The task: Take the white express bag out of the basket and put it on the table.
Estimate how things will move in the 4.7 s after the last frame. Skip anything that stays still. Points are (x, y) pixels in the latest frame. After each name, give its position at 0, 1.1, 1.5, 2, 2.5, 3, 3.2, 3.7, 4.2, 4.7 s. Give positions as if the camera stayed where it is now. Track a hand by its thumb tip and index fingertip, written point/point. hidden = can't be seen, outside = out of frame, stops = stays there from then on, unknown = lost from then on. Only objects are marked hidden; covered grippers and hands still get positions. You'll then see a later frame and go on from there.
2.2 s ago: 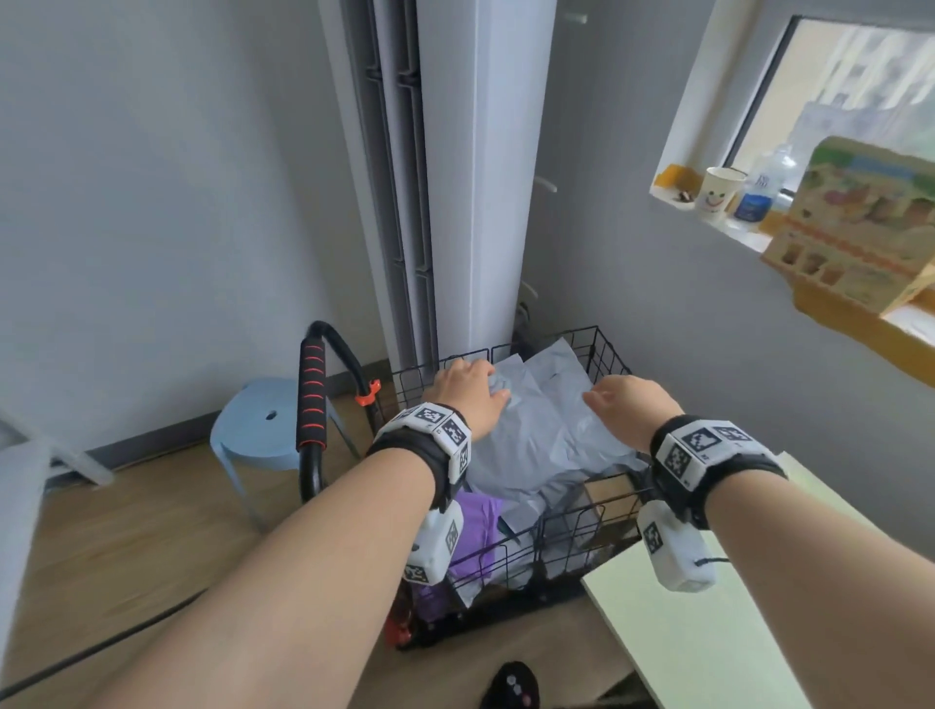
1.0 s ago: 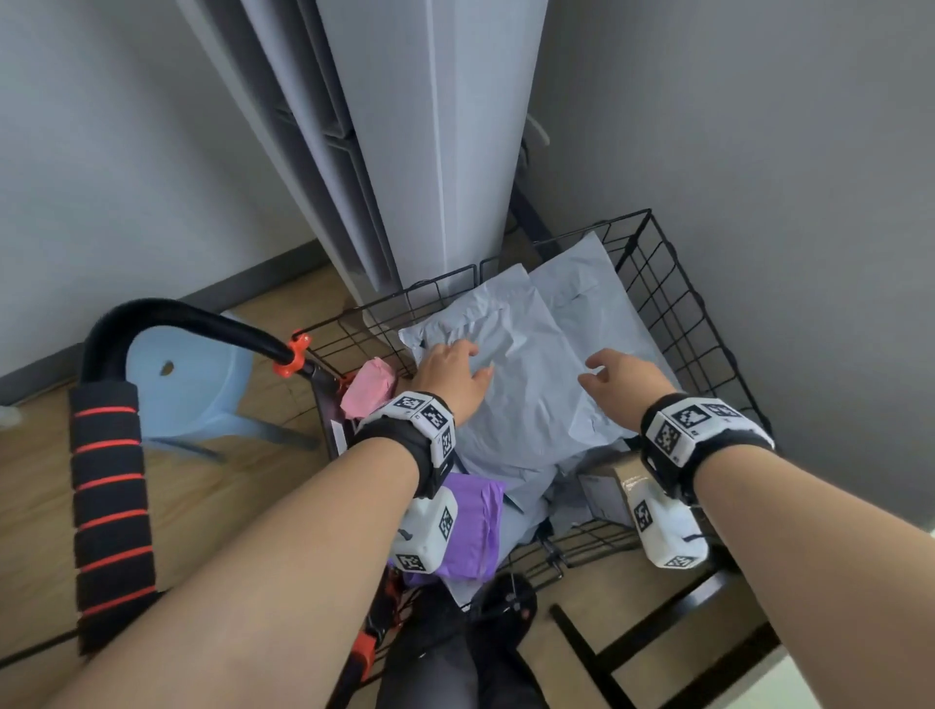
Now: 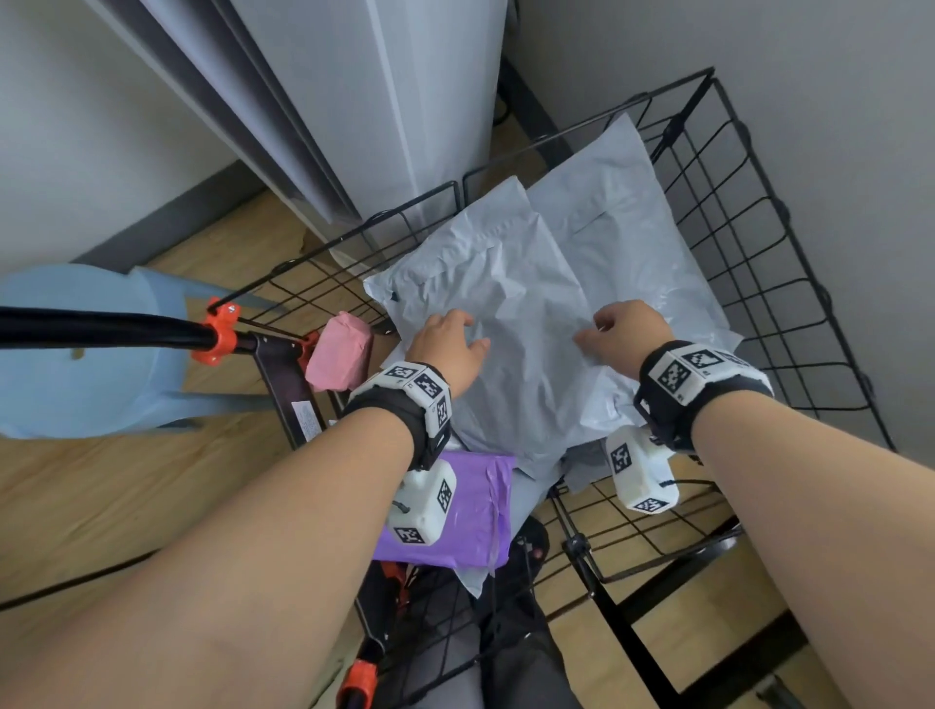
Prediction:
white express bag: (504, 325) outside hidden hidden hidden hidden hidden outside hidden outside
left hand: (484, 337)/(467, 320) outside unknown
right hand: (581, 333)/(590, 342) outside unknown

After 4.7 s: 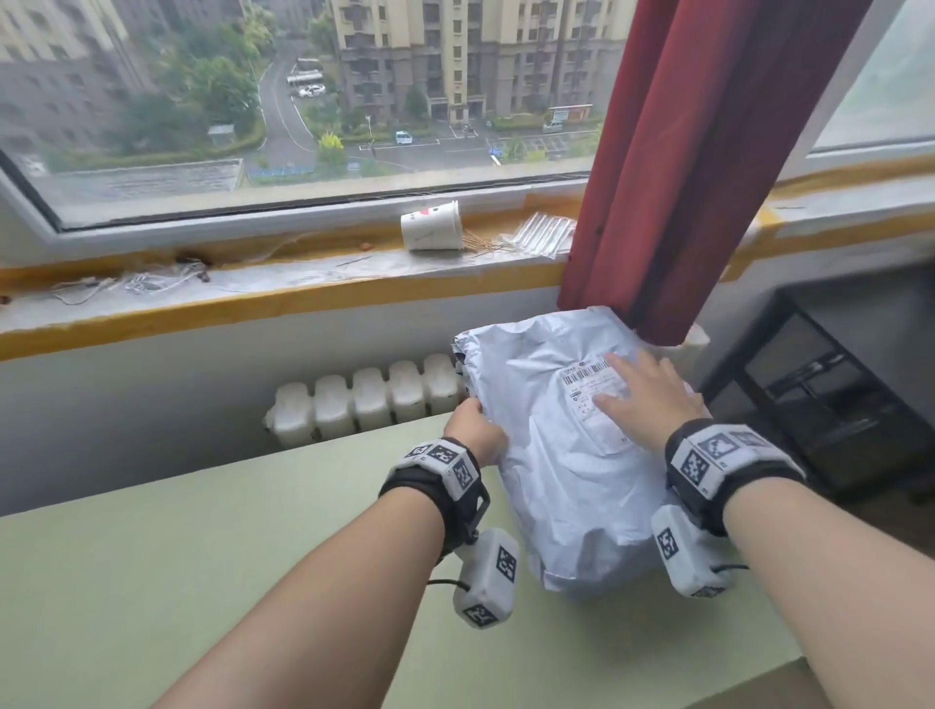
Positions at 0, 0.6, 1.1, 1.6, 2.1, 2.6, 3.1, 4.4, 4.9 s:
white express bag: (577, 439) (566, 437) (540, 450) stops
left hand: (503, 441)/(503, 422) (483, 445)/(490, 432) (421, 412)/(432, 391) (193, 451)/(203, 433) outside outside outside outside outside
right hand: (595, 393)/(608, 353) (568, 409)/(584, 368) (537, 369)/(550, 366) (328, 380)/(351, 388) outside/(22, 474) outside outside outside outside

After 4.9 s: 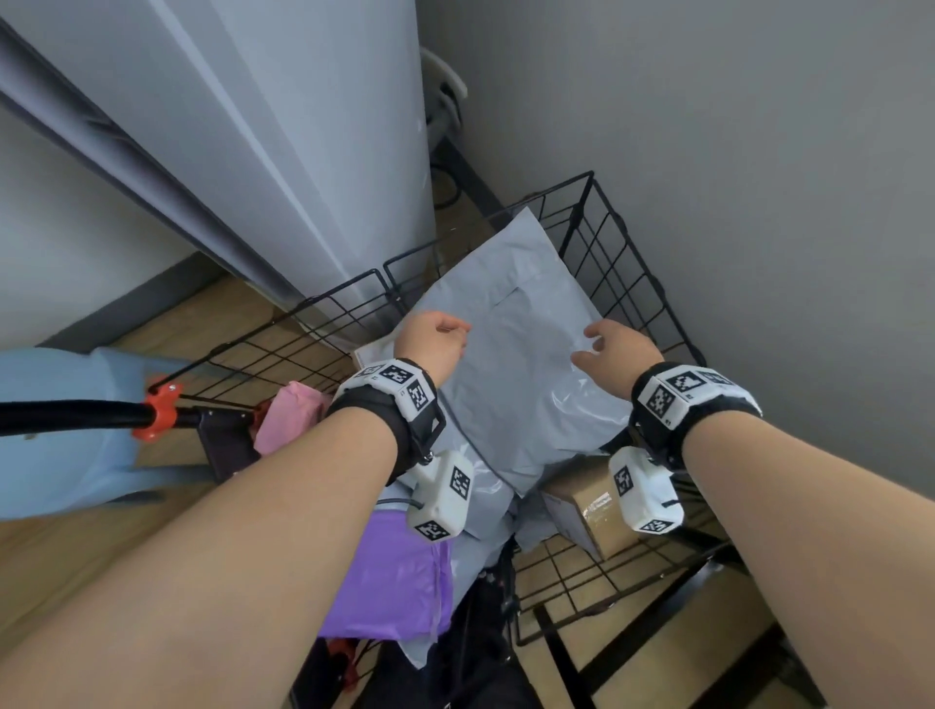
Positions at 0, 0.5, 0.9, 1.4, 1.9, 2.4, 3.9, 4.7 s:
white express bag: (519, 351) (514, 346) (511, 346) (545, 343) (716, 313) hidden hidden hidden
left hand: (456, 333)/(471, 329) (457, 356)/(468, 354) (458, 375)/(468, 370) (480, 361)/(496, 358) (844, 312)/(660, 253) unknown
right hand: (573, 353)/(587, 331) (563, 378)/(609, 322) (556, 367)/(606, 318) (583, 365)/(584, 355) (785, 342)/(740, 307) unknown

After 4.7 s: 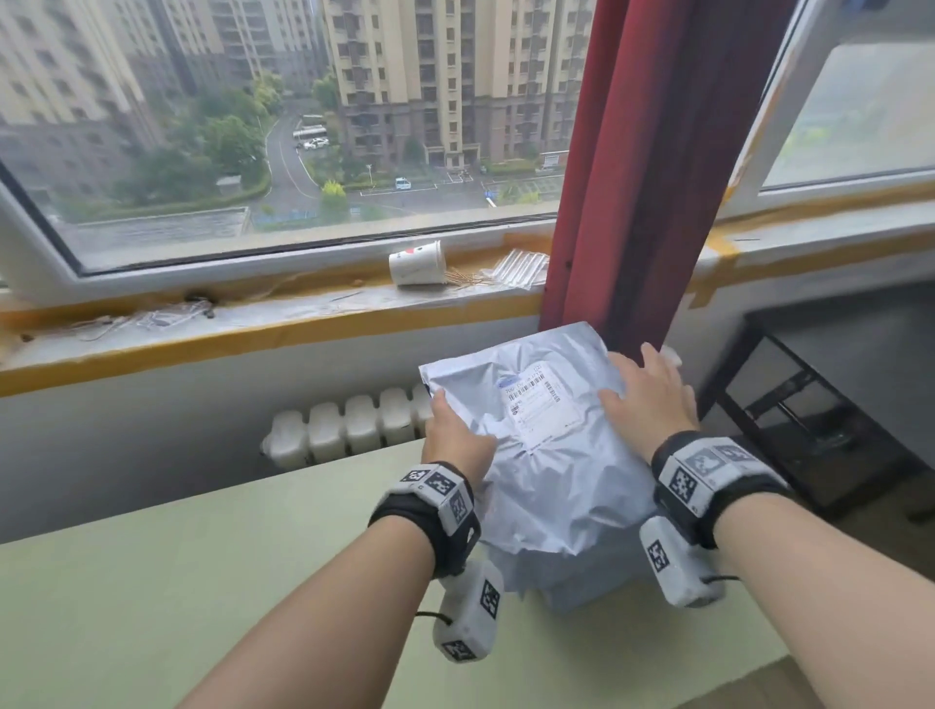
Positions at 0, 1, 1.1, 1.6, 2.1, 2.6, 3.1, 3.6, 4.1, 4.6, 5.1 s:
white express bag: (544, 436) (548, 451) (548, 453) (551, 458) (550, 439) (555, 442) (553, 423) (546, 430) (546, 430) (550, 433) (579, 420)
left hand: (491, 433)/(444, 390) (563, 481)/(519, 411) (566, 483)/(520, 414) (567, 487)/(524, 418) (553, 466)/(525, 433) (578, 455)/(549, 389) (573, 430)/(541, 382) (550, 421)/(522, 373) (459, 420)/(436, 379) (529, 459)/(473, 442) (605, 442)/(543, 411)
right hand: (605, 386)/(610, 349) (562, 436)/(562, 397) (562, 437)/(564, 399) (564, 442)/(566, 404) (563, 440)/(562, 401) (568, 449)/(565, 413) (569, 421)/(568, 395) (567, 411)/(567, 395) (505, 422)/(511, 409) (577, 464)/(594, 430) (608, 426)/(635, 400)

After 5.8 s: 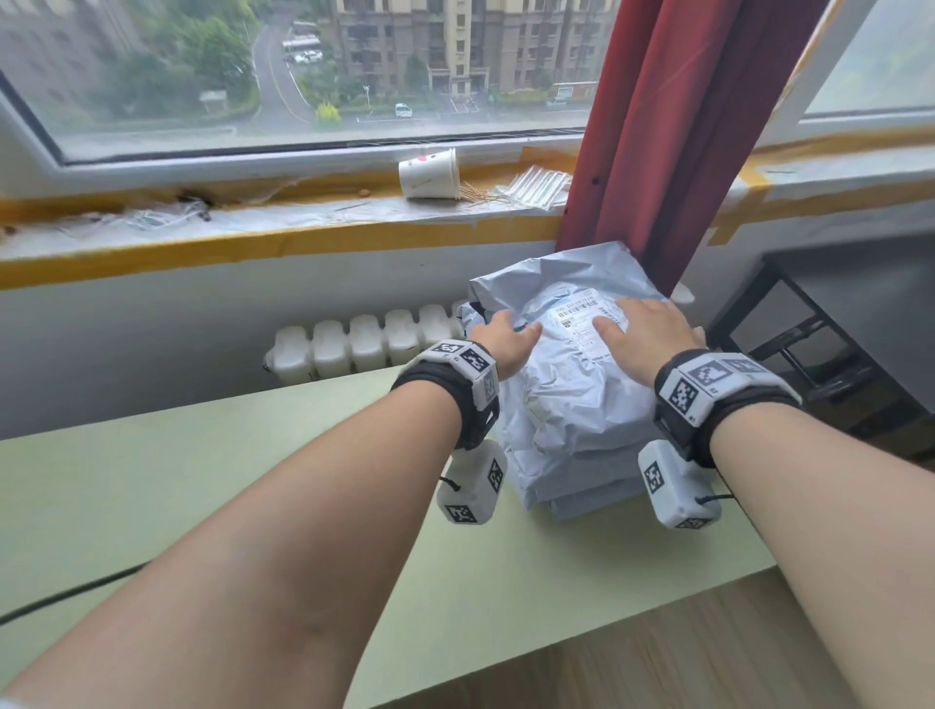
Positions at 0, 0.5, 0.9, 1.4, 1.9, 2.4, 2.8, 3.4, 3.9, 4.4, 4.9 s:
white express bag: (577, 348) (533, 353) stops
left hand: (537, 324)/(507, 320) (361, 313)/(353, 309) (63, 368)/(73, 346) outside outside outside outside outside outside outside outside
right hand: (599, 315)/(619, 303) (449, 283)/(469, 304) (162, 311)/(207, 326) outside outside outside outside outside outside outside outside

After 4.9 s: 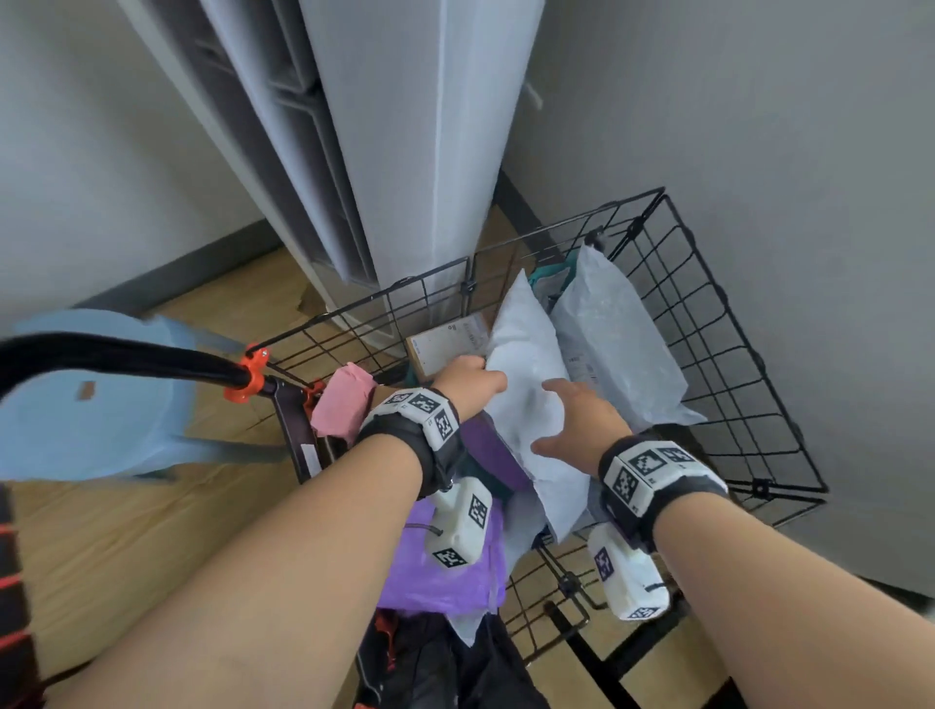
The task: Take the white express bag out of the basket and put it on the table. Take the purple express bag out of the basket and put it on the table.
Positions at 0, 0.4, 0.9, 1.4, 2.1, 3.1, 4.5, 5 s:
white express bag: (529, 395) (676, 404) outside hidden hidden outside outside outside
left hand: (512, 382)/(500, 389) (700, 303)/(715, 302) outside unknown
right hand: (534, 443)/(545, 380) (663, 457)/(700, 366) outside unknown

